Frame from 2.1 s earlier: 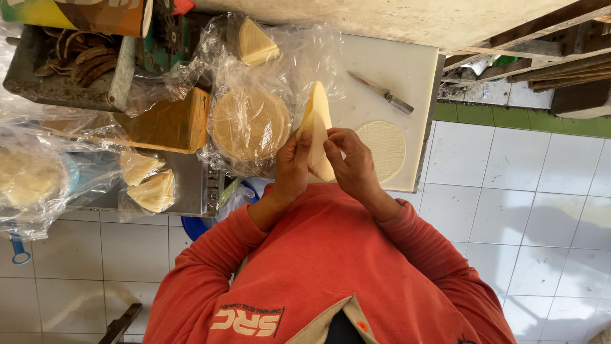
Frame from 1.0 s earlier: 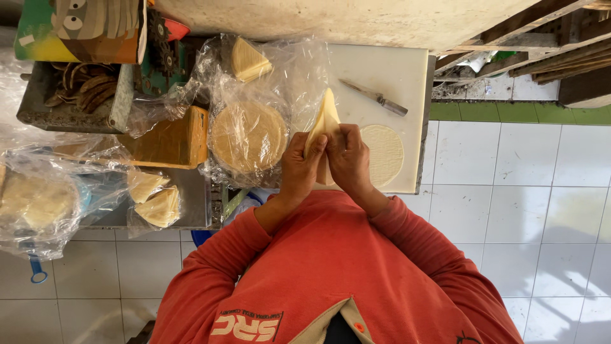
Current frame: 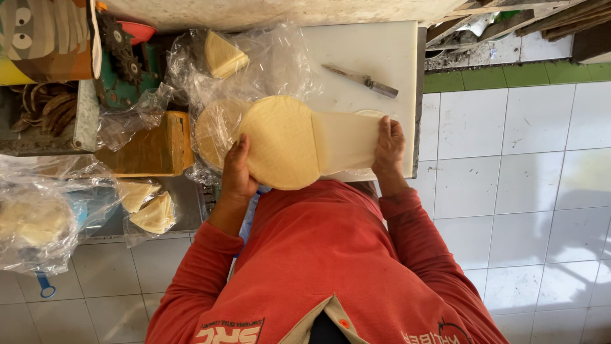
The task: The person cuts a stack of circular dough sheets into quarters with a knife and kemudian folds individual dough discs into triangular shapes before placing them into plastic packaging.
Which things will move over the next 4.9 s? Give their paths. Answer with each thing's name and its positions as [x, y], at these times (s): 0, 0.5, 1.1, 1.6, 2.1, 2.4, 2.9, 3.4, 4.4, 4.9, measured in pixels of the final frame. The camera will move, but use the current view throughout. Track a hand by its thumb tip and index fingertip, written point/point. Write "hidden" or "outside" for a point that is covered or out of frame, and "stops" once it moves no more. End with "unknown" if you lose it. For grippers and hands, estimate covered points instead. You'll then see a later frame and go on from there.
stack of round dough sheets: [280, 142] [238, 146] [242, 148] [249, 146] [252, 147] [255, 148] [263, 149] [280, 145] stops
thin round dough sheet: [349, 141] [388, 145] [358, 144] stops
left hand: [243, 137]/[256, 128] [203, 144]/[214, 135] [212, 145]/[222, 139] [219, 142]/[229, 137] [223, 142]/[231, 135] [225, 143]/[235, 136] [237, 144]/[247, 136] [274, 151]/[278, 137] [278, 156]/[280, 144] [281, 157]/[279, 143]
right hand: [388, 118]/[379, 123] [387, 128]/[385, 132] [382, 131]/[384, 130] [378, 149]/[398, 123] [388, 149]/[404, 127] [373, 149]/[385, 128] [341, 159]/[353, 134] [287, 166]/[283, 142] [292, 167]/[292, 159] [292, 164]/[288, 158]

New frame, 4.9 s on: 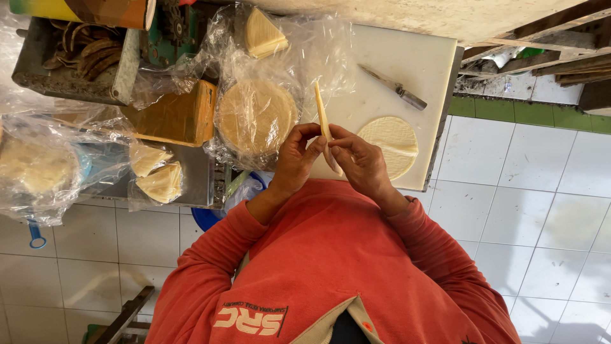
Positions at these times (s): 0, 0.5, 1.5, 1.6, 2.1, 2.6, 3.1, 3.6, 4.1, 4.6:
stack of round dough sheets: [324, 126] [322, 128] [323, 126] [322, 126] [318, 123] [322, 128] [320, 131] [332, 133] [333, 140] [303, 140]
thin round dough sheet: hidden hidden hidden hidden hidden hidden [337, 139] [349, 141] [359, 143] [371, 150]
left hand: [322, 141]/[320, 128] [322, 140]/[320, 128] [323, 147]/[319, 128] [320, 145]/[317, 129] [327, 146]/[323, 131] [323, 147]/[320, 120] [323, 138]/[325, 124] [338, 145]/[332, 131] [323, 135]/[324, 131] [276, 130]/[279, 124]
right hand: [334, 150]/[330, 143] [330, 152]/[329, 146] [337, 148]/[334, 146] [339, 146]/[334, 144] [321, 144]/[330, 128] [332, 137]/[328, 128] [347, 126]/[345, 126] [335, 128]/[342, 128] [376, 121]/[374, 126] [408, 134]/[406, 140]

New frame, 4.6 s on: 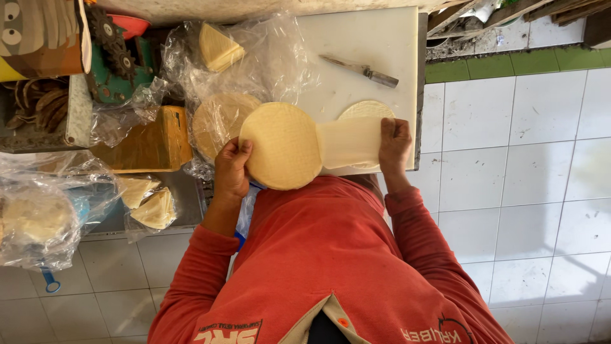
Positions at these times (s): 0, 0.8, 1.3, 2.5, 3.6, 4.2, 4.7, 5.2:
stack of round dough sheets: [280, 146] [251, 149] [257, 144] [266, 123] stops
thin round dough sheet: [351, 142] [360, 137] [363, 135] [362, 136] [356, 146] [361, 138] [363, 137] [368, 136]
left hand: [247, 143]/[251, 136] [239, 148]/[239, 142] [246, 146]/[246, 141] [261, 128]/[258, 124] [345, 136]/[343, 130] [353, 113]/[353, 109] [351, 112]/[352, 106] [359, 154]/[363, 130]
right hand: [385, 119]/[386, 125] [381, 123]/[383, 118] [387, 127]/[387, 118] [382, 133]/[392, 115] [380, 146]/[381, 144] [389, 134]/[398, 126] [391, 135]/[403, 126] [378, 143]/[395, 125]

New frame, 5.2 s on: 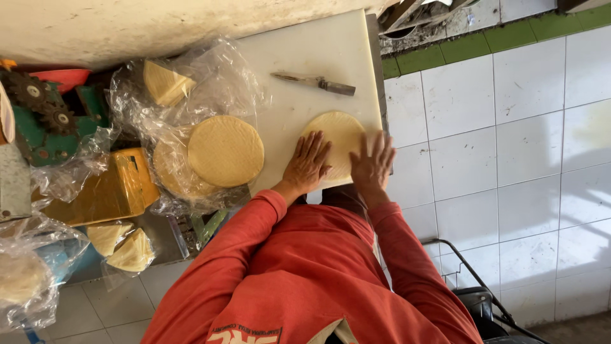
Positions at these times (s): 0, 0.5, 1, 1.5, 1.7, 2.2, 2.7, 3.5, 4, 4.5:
stack of round dough sheets: [225, 151] [225, 151] [234, 147] [232, 162] [219, 173] [199, 179] [192, 187] [191, 206] [196, 207] [199, 205]
left hand: [330, 166]/[330, 140] [315, 161]/[312, 134] [219, 146]/[192, 135] [223, 162]/[213, 162] [229, 184]/[220, 179] [205, 203]/[206, 183] [201, 203]/[212, 196] [206, 215]/[217, 203] [219, 218]/[227, 201] [233, 223]/[217, 208]
right hand: [348, 152]/[363, 130] [344, 149]/[372, 127] [319, 170]/[326, 147] [279, 172]/[281, 159] [243, 174]/[239, 161] [219, 206]/[212, 188] [213, 225]/[207, 205] [215, 235]/[211, 214] [216, 236]/[214, 217] [222, 228]/[219, 215]

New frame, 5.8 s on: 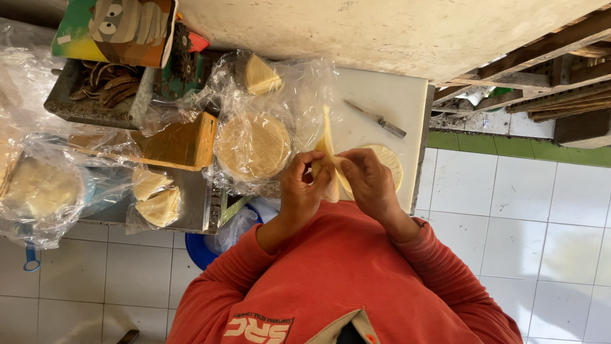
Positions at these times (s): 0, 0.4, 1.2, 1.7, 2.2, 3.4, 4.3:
stack of round dough sheets: [327, 149] [326, 160] [274, 149] stops
thin round dough sheet: hidden [356, 170] [387, 164] [358, 151] [372, 169] [362, 177] [371, 172]
left hand: [330, 167]/[323, 155] [319, 165]/[317, 153] [327, 154]/[333, 142] [356, 175]/[364, 139] [372, 196]/[372, 151] [339, 164]/[360, 153] [349, 167]/[355, 165]
right hand: [345, 162]/[347, 156] [360, 150]/[358, 148] [395, 154]/[393, 149] [383, 167]/[382, 153] [386, 167]/[375, 162] [382, 168]/[384, 160] [388, 173]/[393, 166]

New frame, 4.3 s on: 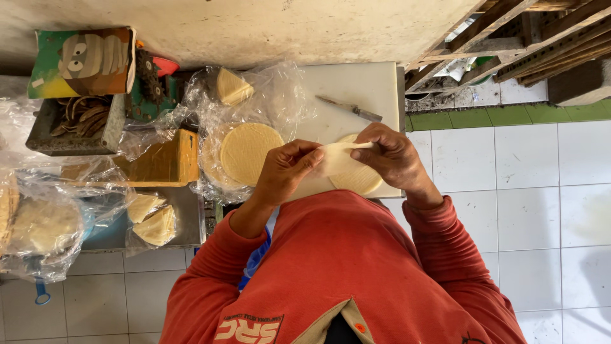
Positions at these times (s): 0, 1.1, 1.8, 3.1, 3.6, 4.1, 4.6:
thin round dough sheet: [337, 156] [320, 158] [323, 160] [327, 150] [318, 161] [318, 161] [340, 167]
left hand: [316, 156]/[322, 152] [327, 164]/[329, 161] [338, 176]/[339, 171] [330, 171]/[333, 168] [320, 165]/[327, 165] [327, 173]/[332, 170] [329, 164]/[303, 119]
right hand: [353, 154]/[355, 146] [336, 169]/[336, 159] [340, 174]/[341, 164] [334, 178]/[337, 161] [334, 181]/[333, 170] [335, 177]/[338, 166] [359, 159]/[355, 154]

